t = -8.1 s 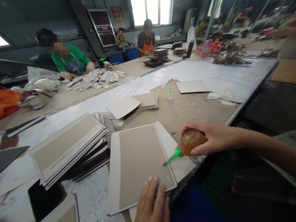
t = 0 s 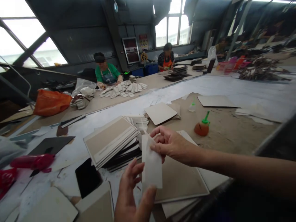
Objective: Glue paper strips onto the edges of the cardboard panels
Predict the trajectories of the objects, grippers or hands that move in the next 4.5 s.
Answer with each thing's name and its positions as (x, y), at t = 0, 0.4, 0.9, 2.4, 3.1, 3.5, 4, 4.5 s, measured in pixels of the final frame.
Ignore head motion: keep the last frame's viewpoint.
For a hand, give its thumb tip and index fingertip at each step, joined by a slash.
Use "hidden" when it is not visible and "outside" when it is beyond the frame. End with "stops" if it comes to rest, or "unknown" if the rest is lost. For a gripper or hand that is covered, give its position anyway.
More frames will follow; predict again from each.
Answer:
white paper strip: (152, 162) (189, 188) (207, 181) (191, 164) (191, 165) (189, 161) stops
right hand: (150, 144)/(153, 137) (192, 161)/(185, 144) (201, 150)/(194, 141) (180, 139)/(182, 139) stops

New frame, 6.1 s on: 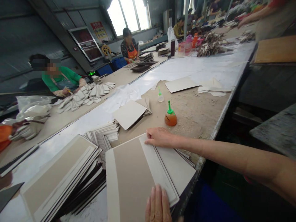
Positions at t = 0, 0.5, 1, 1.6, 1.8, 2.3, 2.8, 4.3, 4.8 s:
right hand: (146, 142)/(150, 139) (147, 138)/(149, 139) (146, 138)/(149, 138) (147, 138)/(148, 135) (146, 138)/(147, 134) (147, 133)/(147, 130) (150, 138)/(148, 136) (141, 136)/(139, 137) (132, 132)/(134, 131)

